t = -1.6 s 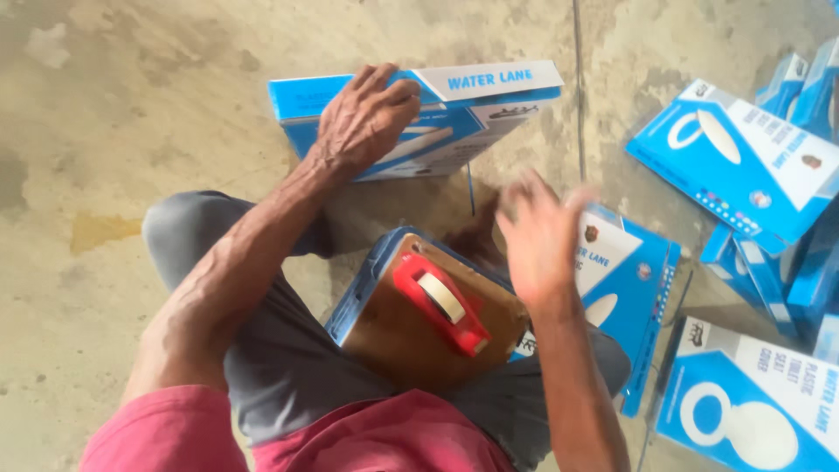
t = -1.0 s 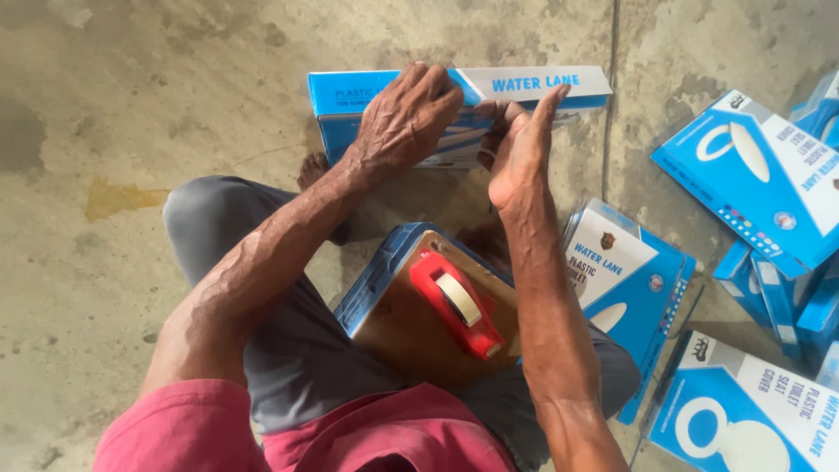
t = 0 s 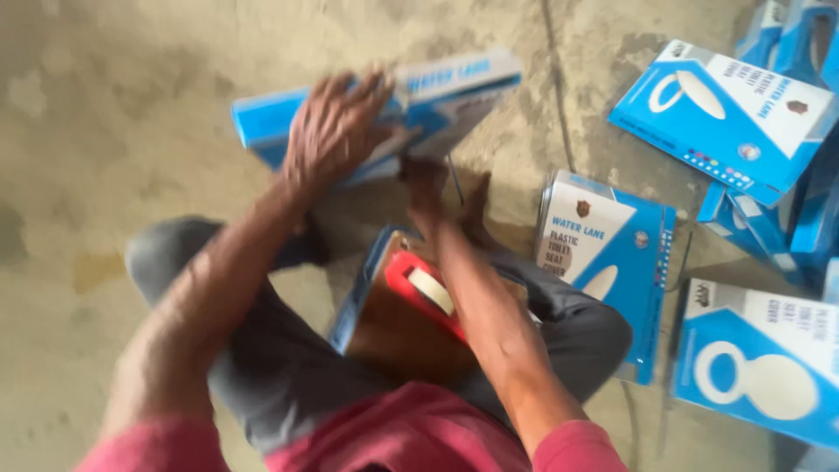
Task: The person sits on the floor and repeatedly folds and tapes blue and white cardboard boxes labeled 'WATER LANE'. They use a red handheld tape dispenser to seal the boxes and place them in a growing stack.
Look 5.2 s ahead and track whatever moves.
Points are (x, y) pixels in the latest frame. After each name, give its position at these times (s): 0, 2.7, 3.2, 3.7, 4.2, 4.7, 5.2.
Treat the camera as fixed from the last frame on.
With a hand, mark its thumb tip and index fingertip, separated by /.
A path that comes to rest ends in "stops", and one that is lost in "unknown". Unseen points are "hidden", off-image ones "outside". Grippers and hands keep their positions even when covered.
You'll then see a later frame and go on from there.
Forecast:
blue and white WATER LANE cardboard box: (387, 118) hidden hidden hidden (374, 147) (362, 143) (375, 143)
right hand: (406, 172)/(407, 170) (500, 336)/(489, 341) (479, 337)/(481, 344) (512, 342)/(505, 349) (514, 106)/(564, 60) (483, 71)/(543, 42) (579, 98)/(548, 82)

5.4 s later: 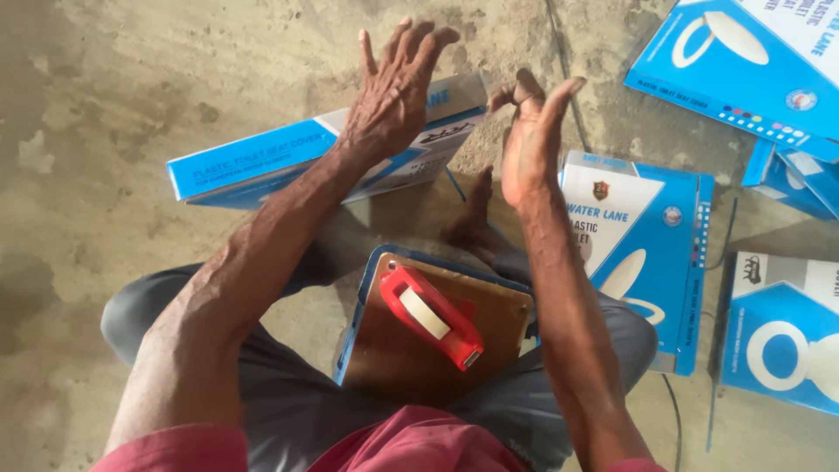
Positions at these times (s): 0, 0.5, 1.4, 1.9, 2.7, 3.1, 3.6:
blue and white WATER LANE cardboard box: (334, 151) (335, 151) (334, 141) (336, 142) (324, 139) (319, 150) (310, 152)
left hand: (418, 78)/(451, 35) (426, 74)/(460, 71) (436, 85)/(457, 64) unknown
right hand: (580, 92)/(507, 86) (519, 101)/(505, 111) (529, 86)/(501, 95) (470, 115)/(477, 106) (519, 79)/(476, 75) (504, 86)/(466, 77) (425, 134)/(446, 106)

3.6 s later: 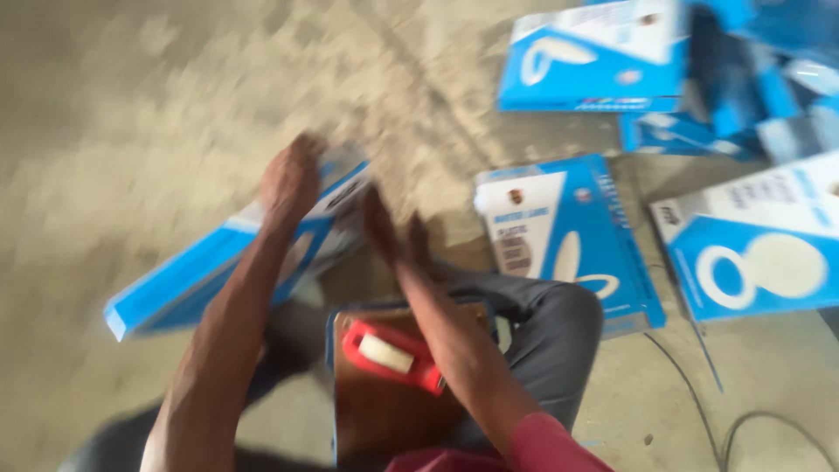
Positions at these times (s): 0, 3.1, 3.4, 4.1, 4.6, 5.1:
blue and white WATER LANE cardboard box: (249, 252) (248, 279) (208, 247) (197, 222) (209, 211) (250, 203)
left hand: (314, 152)/(314, 152) (188, 290)/(182, 279) (196, 292)/(167, 272) (213, 315)/(144, 285) (207, 312)/(169, 283) (212, 310)/(172, 274)
right hand: (351, 211)/(363, 185) (458, 345)/(469, 341) (488, 293)/(460, 284) (202, 224)/(211, 280) (215, 279)/(233, 284) (263, 272)/(265, 261)

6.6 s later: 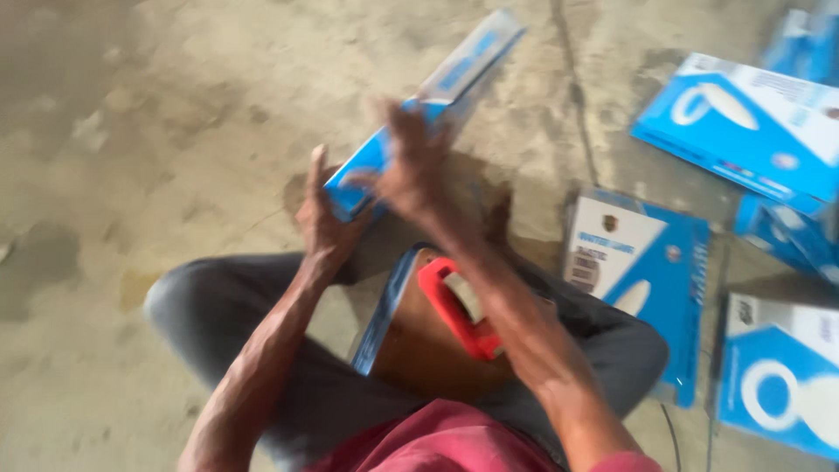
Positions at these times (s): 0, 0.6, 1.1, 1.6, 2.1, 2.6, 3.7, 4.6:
blue and white WATER LANE cardboard box: (426, 121) (471, 214) outside hidden hidden hidden hidden hidden
blue and white WATER LANE cardboard box: (636, 288) (636, 288) (636, 288) (636, 288) (604, 279) (603, 277) outside (422, 181)
left hand: (373, 204)/(311, 151) (359, 205)/(331, 175) unknown
right hand: (352, 168)/(377, 103) (514, 246)/(517, 191) outside outside (583, 369)/(577, 380) (515, 225)/(510, 216) outside (552, 167)/(539, 161)

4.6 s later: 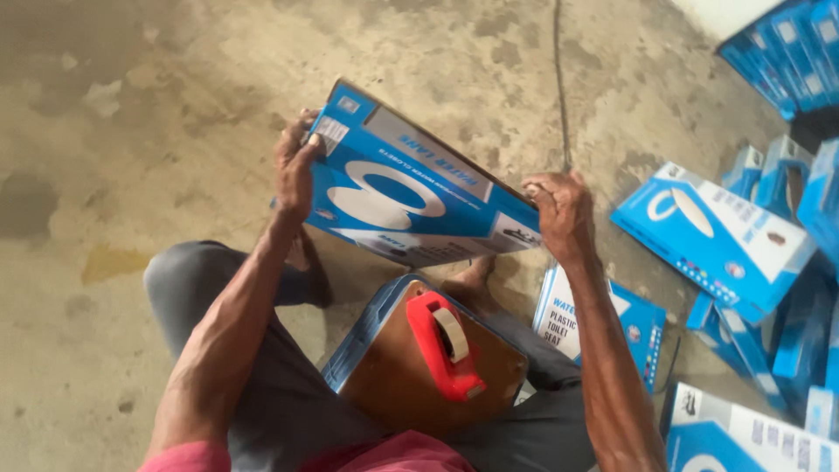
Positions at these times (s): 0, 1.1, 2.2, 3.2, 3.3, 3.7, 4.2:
blue and white WATER LANE cardboard box: (413, 186) (344, 176) (394, 193) (389, 189) (392, 192) (391, 186) (392, 183)
left hand: (310, 141)/(306, 119) (357, 179)/(356, 146) (374, 218)/(362, 209) (367, 211)/(358, 207) (374, 211)/(364, 205) (289, 150)/(242, 126) (293, 153)/(282, 133)
right hand: (528, 186)/(518, 182) (428, 158)/(431, 155) (428, 187)/(443, 189) (503, 196)/(491, 185) (497, 195)/(493, 183) (481, 188)/(467, 183) (491, 181)/(480, 174)

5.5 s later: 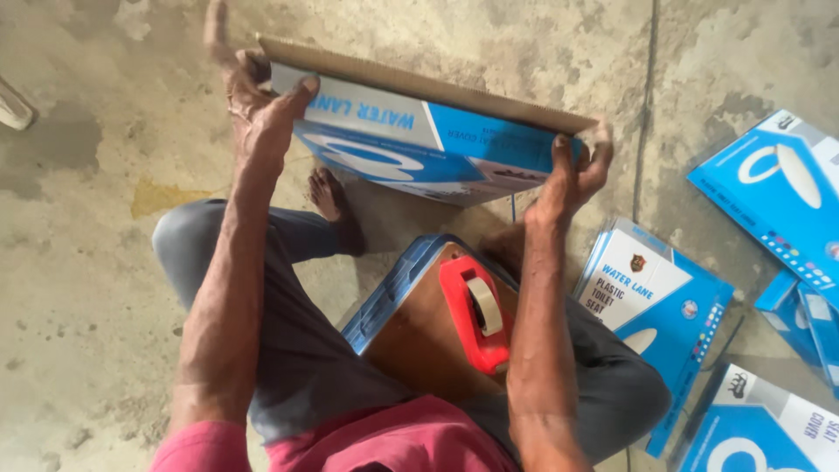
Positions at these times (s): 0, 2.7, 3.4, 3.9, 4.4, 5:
blue and white WATER LANE cardboard box: (426, 131) hidden hidden hidden (374, 142) (441, 135)
right hand: (553, 143)/(598, 127) (497, 357)/(496, 348) (519, 373)/(510, 379) (503, 367)/(507, 371) (636, 378)/(570, 357) (469, 154)/(515, 92)

